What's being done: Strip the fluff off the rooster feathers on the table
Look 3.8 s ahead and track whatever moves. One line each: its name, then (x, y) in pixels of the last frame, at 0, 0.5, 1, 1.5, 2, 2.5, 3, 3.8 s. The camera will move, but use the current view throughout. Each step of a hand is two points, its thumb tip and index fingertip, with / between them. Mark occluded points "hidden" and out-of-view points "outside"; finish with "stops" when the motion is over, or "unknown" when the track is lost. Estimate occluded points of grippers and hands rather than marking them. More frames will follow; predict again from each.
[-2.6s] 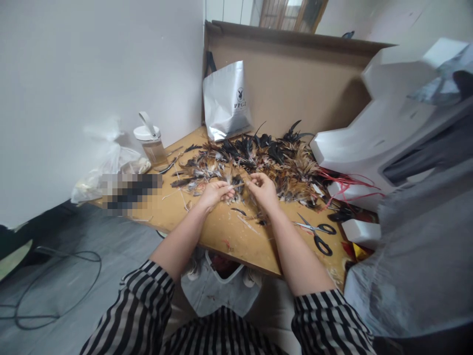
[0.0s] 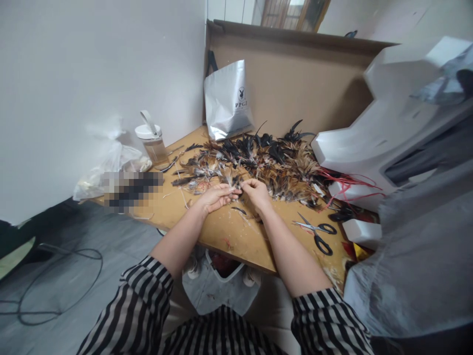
right hand: (242, 184)/(242, 187) (238, 184)/(237, 188) (238, 185)/(240, 188) (236, 186)/(239, 189) (242, 189)/(243, 192) (248, 203)/(249, 203) (245, 188)/(245, 191) (236, 186)/(235, 188)

